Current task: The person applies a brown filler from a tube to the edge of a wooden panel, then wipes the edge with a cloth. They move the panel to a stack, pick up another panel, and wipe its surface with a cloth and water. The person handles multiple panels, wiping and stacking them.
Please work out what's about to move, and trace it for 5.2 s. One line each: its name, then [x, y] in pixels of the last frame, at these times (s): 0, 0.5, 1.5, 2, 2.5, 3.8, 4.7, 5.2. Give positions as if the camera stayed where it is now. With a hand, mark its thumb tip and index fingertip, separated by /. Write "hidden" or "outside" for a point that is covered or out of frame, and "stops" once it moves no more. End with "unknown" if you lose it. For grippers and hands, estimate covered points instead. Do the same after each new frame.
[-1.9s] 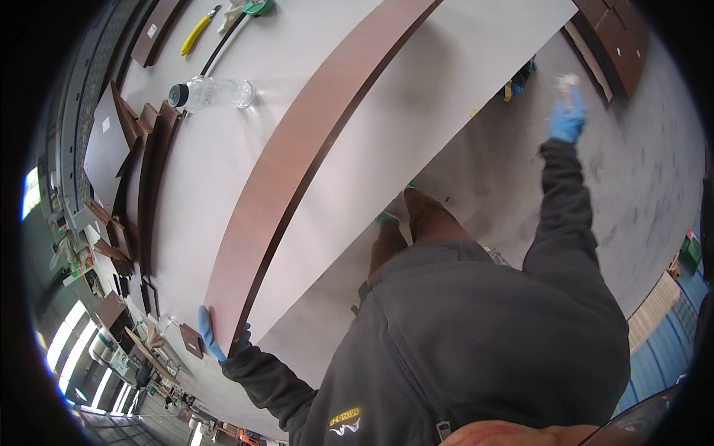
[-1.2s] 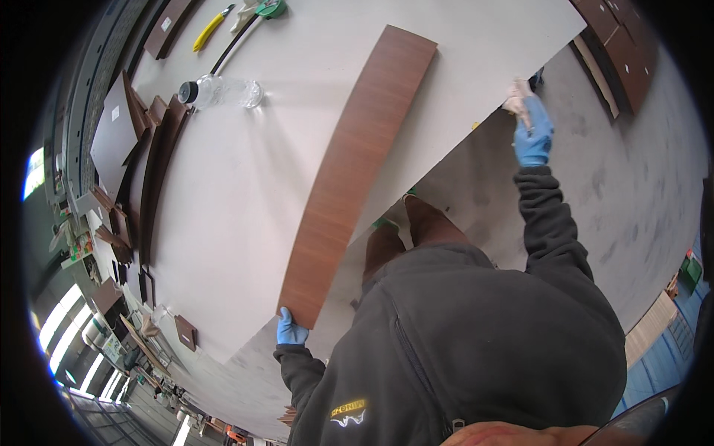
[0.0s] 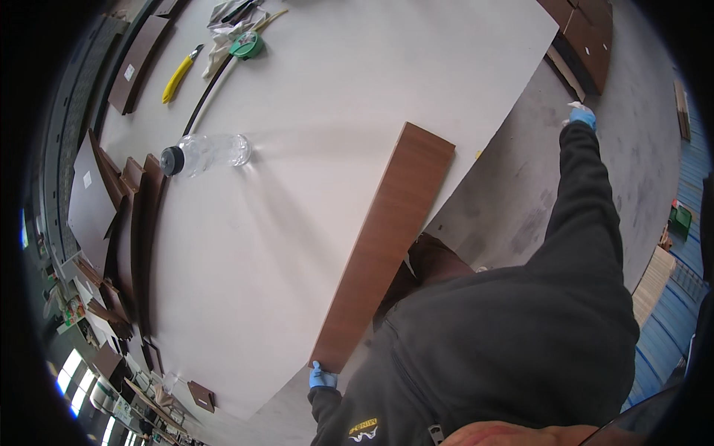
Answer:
long brown wooden panel: [383, 240] [373, 234] [413, 193] [402, 186] [413, 88] [480, 30] stops
off-white wiping cloth: [577, 108] [467, 47] [584, 67] [516, 33] [445, 143] [597, 62] [548, 8] outside
left hand: [314, 358]/[320, 352] [309, 354]/[317, 349] [358, 330]/[355, 323] [365, 324]/[360, 321] [317, 238]/[314, 227] [599, 9]/outside [499, 47]/[479, 17] [488, 54]/[470, 26]
right hand: [561, 76]/[559, 71] [471, 59]/[463, 48] [561, 39]/[558, 39] [530, 47]/[525, 40] [472, 149]/[461, 148] [602, 72]/[593, 65] [544, 8]/[545, 8] outside/[525, 3]

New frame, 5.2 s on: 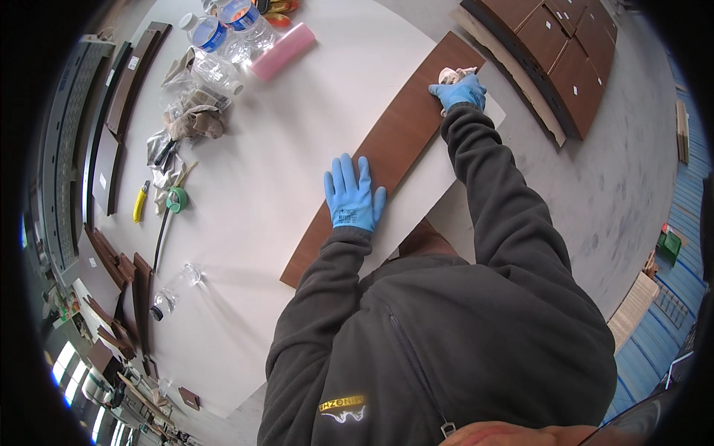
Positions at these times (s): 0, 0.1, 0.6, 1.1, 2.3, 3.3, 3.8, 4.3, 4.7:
off-white wiping cloth: [453, 77] [454, 77] [448, 70] [448, 72] [483, 25] [317, 171] [319, 186] [339, 172] [382, 156]
clear plastic bottle with black cap: [176, 290] [176, 290] [176, 290] [176, 290] [176, 290] [176, 290] [177, 283] [319, 258] [371, 246]
right hand: [435, 89]/[464, 84] [434, 87]/[464, 84] [427, 79]/[457, 72] [425, 79]/[450, 75] [468, 35]/[468, 25] [318, 142]/[310, 157] [319, 174]/[310, 180] [345, 156]/[336, 157] [396, 149]/[392, 167]

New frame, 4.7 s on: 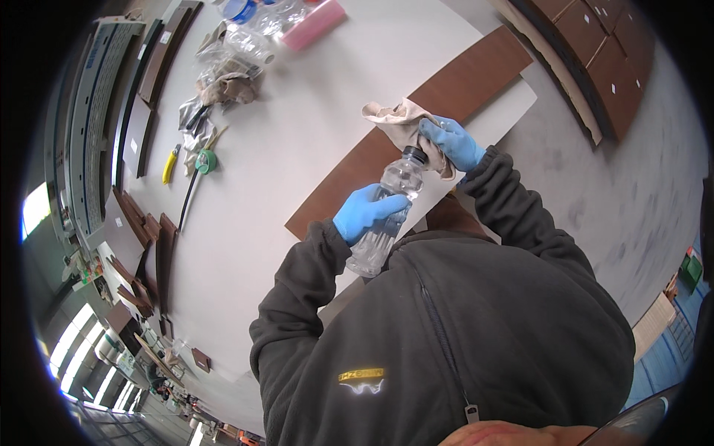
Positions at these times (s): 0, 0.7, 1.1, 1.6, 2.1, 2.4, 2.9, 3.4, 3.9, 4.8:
off-white wiping cloth: [406, 125] [427, 117] [424, 116] [475, 52] [460, 59] [459, 59] [454, 53] [475, 26] [496, 15] [478, 59]
clear plastic bottle with black cap: [388, 212] [418, 193] [420, 184] [226, 177] [225, 200] stops
left hand: [403, 198]/[406, 200] [432, 179]/[431, 188] [435, 178]/[426, 180] [247, 165]/[221, 160] [234, 183]/[213, 188] [306, 212]/[276, 209] [315, 220]/[290, 213] [312, 222]/[288, 215] stops
right hand: [420, 120]/[417, 137] [440, 109]/[439, 128] [441, 107]/[443, 127] [475, 69]/[477, 56] [460, 75]/[463, 58] [446, 73]/[454, 59] [455, 71]/[449, 54] [478, 42]/[477, 26] [491, 31]/[486, 18] [493, 69]/[494, 51]

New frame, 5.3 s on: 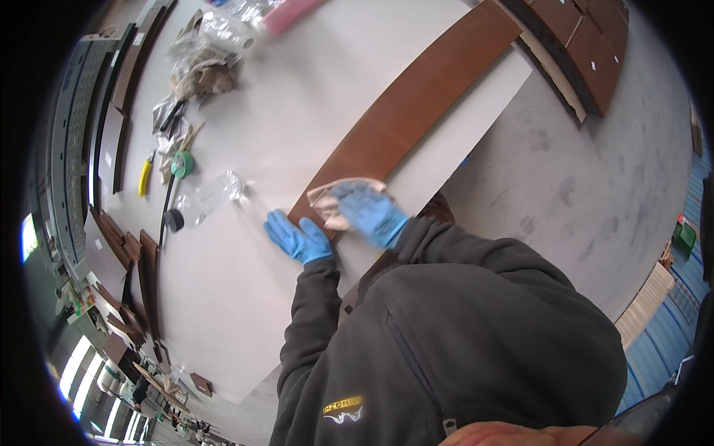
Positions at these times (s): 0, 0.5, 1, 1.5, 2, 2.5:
off-white wiping cloth: [338, 201] [309, 208] [302, 216] [288, 240] [301, 252] [295, 252]
left hand: [307, 218]/[278, 212] [302, 214]/[289, 207] [402, 170]/[366, 125] [401, 163]/[368, 124] [401, 162]/[367, 125] unknown
right hand: [360, 204]/[350, 192] [319, 220]/[308, 202] [314, 235]/[307, 215] [305, 249]/[287, 236] [309, 263]/[292, 244] [309, 261]/[286, 249]

